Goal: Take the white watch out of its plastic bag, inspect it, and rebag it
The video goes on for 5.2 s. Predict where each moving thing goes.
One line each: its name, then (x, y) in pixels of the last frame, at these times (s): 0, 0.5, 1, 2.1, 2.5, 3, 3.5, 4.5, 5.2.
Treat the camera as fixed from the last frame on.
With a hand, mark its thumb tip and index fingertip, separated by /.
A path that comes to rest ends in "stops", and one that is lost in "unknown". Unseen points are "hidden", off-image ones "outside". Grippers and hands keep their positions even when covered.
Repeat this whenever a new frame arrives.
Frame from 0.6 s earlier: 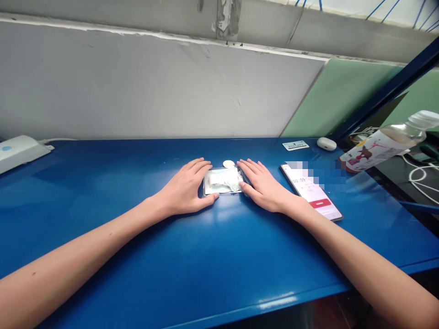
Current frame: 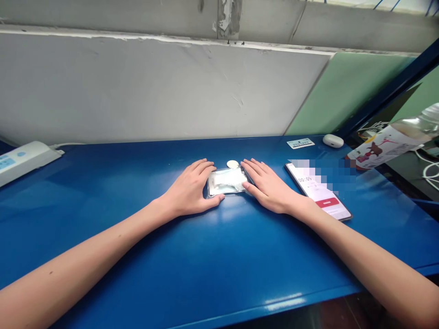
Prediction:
left hand: (223, 198)/(217, 170) (222, 188)/(217, 172) (221, 190)/(221, 159) (222, 192)/(217, 168) (225, 196)/(218, 172) stops
right hand: (242, 185)/(239, 164) (243, 185)/(236, 167) (248, 174)/(245, 164) (239, 191)/(244, 165) (240, 188)/(247, 166) (237, 178)/(236, 167) (244, 175)/(235, 162) (247, 182)/(238, 174) (249, 178)/(261, 154)

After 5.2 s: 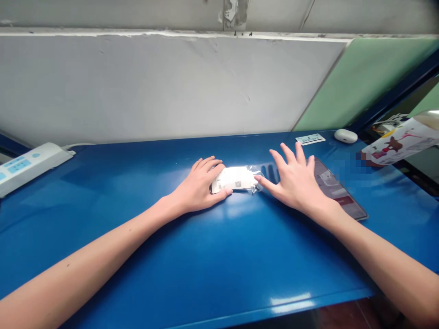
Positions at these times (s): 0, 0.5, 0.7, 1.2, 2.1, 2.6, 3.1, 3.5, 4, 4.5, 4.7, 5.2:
white wristwatch: hidden hidden hidden hidden (255, 179) (258, 177) (262, 180) (266, 174) (282, 156) (267, 153) (252, 148) (239, 153)
left hand: (231, 192)/(227, 170) (230, 193)/(227, 169) (231, 195)/(228, 171) (230, 195)/(229, 171) (231, 194)/(228, 169) (230, 192)/(227, 169) (229, 194)/(227, 170) (229, 194)/(226, 172) (231, 187)/(220, 149) (244, 184)/(250, 187) (254, 181)/(264, 188) (253, 180)/(270, 186)
right hand: (257, 176)/(269, 151) (253, 184)/(250, 173) (252, 186)/(247, 173) (253, 184)/(249, 183) (254, 189)/(246, 179) (257, 185)/(249, 172) (258, 189)/(254, 179) (266, 183)/(257, 171) (280, 159)/(276, 154) (266, 148)/(260, 160) (253, 136)/(241, 151) (237, 144)/(217, 150)

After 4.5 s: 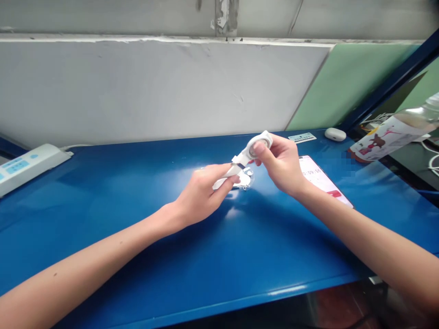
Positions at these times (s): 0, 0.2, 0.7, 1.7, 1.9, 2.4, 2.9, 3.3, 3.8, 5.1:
white wristwatch: (255, 149) (241, 145) (230, 150) (231, 147) (230, 148) (230, 147) (234, 150) (235, 151) (239, 145) (236, 162)
left hand: (235, 179)/(241, 183) (244, 175)/(254, 183) (244, 175)/(260, 180) (237, 172)/(252, 178) (236, 174)/(252, 182) (236, 168)/(241, 175) (245, 182)/(255, 186) (245, 182)/(255, 187) (214, 147)/(235, 161) (242, 178)/(249, 186)
right hand: (253, 144)/(249, 156) (241, 133)/(231, 148) (228, 142)/(209, 147) (229, 140)/(211, 147) (227, 145)/(211, 150) (234, 138)/(219, 142) (227, 149)/(214, 152) (228, 149)/(216, 146) (246, 126)/(236, 135) (234, 140)/(220, 140)

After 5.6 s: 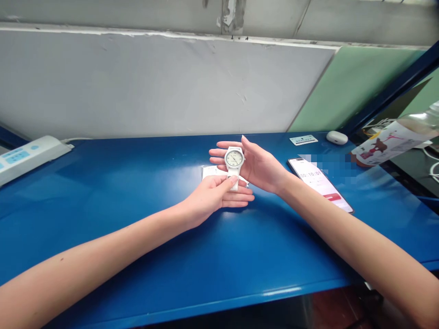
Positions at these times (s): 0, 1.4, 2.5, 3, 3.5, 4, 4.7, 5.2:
clear plastic bag with white card: (219, 173) (219, 173) (228, 174) (227, 173) (227, 173) (228, 174) stops
white wristwatch: (234, 160) (236, 151) (250, 168) (241, 172) (241, 176) hidden hidden hidden
left hand: (243, 176)/(249, 188) (229, 165)/(229, 165) (226, 184)/(225, 163) (225, 183)/(228, 165) (225, 184)/(227, 166) (226, 184)/(228, 168) (229, 190)/(228, 167) (227, 190)/(227, 167)
right hand: (240, 134)/(221, 146) (245, 152)/(236, 137) (258, 173)/(249, 166) (246, 176)/(235, 171) (248, 187)/(234, 172) (241, 192)/(237, 180) (249, 176)/(244, 175) (241, 186)/(233, 172)

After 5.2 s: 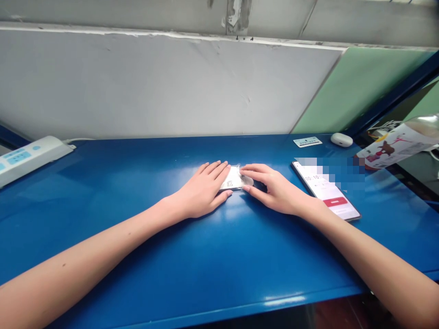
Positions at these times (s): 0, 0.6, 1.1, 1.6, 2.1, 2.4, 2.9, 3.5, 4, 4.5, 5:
clear plastic bag with white card: (233, 178) (233, 178) (235, 176) (238, 176) (242, 174) (239, 185) (236, 185) (236, 184) (236, 184) (236, 182) (233, 179)
white wristwatch: hidden hidden hidden hidden (245, 169) (241, 178) (237, 181) stops
left hand: (231, 193)/(231, 169) (230, 191)/(233, 170) (230, 188)/(233, 170) (224, 185)/(237, 173) (230, 197)/(228, 150) (233, 205)/(234, 162) (236, 203)/(229, 166) (236, 203)/(226, 167) (236, 203)/(228, 167) (233, 195)/(227, 162) (232, 192)/(226, 167)
right hand: (246, 189)/(237, 175) (237, 196)/(234, 181) (246, 176)/(236, 173) (252, 174)/(248, 168) (254, 157)/(251, 157) (248, 167)/(243, 161) (246, 200)/(240, 163) unknown

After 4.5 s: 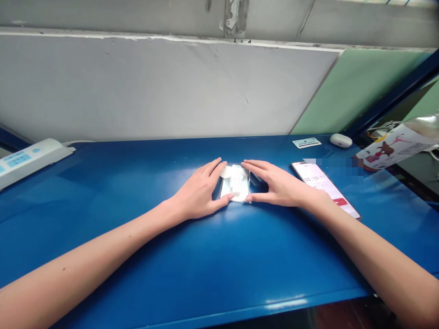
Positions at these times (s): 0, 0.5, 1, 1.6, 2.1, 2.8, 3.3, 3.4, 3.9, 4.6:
left hand: (232, 197)/(226, 164) (231, 194)/(226, 168) (233, 198)/(226, 171) (231, 198)/(226, 170) (232, 190)/(227, 172) (229, 193)/(228, 171) (234, 197)/(225, 170) (234, 198)/(225, 170) (233, 196)/(226, 168) (232, 195)/(227, 173)
right hand: (246, 200)/(240, 165) (249, 187)/(244, 174) (254, 194)/(247, 167) (254, 194)/(248, 166) (255, 186)/(244, 177) (252, 175)/(245, 165) (247, 196)/(243, 169) (248, 196)/(244, 169) (242, 187)/(240, 169) (254, 175)/(241, 167)

